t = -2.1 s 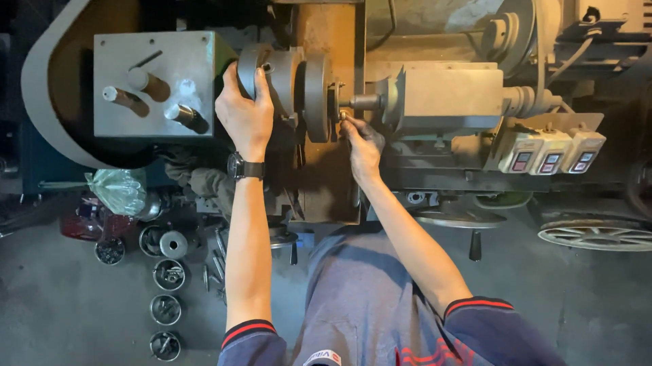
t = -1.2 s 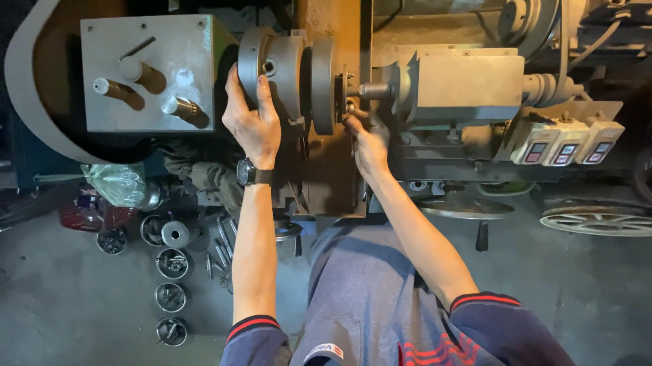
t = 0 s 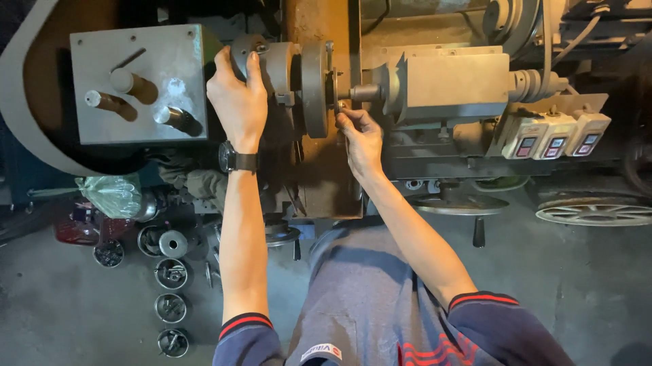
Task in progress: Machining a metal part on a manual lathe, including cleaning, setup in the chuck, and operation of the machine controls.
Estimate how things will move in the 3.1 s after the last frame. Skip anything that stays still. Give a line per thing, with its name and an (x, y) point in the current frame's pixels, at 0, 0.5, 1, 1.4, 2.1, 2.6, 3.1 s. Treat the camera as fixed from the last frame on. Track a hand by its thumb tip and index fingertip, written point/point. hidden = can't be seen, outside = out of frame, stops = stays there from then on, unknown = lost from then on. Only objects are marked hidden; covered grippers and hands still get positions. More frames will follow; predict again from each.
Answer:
round metal lathe chuck: (271, 86) (268, 89) (268, 82) (267, 82) (270, 101) hidden hidden
left hand: (251, 54)/(232, 47) (261, 124)/(227, 112) (248, 70)/(226, 57) (248, 78)/(224, 64) (253, 98)/(229, 88) (289, 258)/(274, 258) (290, 259)/(289, 265)
right hand: (342, 117)/(343, 114) (348, 113)/(352, 108) (340, 117)/(342, 111) (339, 119)/(340, 119) (348, 162)/(345, 141) (342, 186)/(347, 181) (362, 206)/(369, 200)

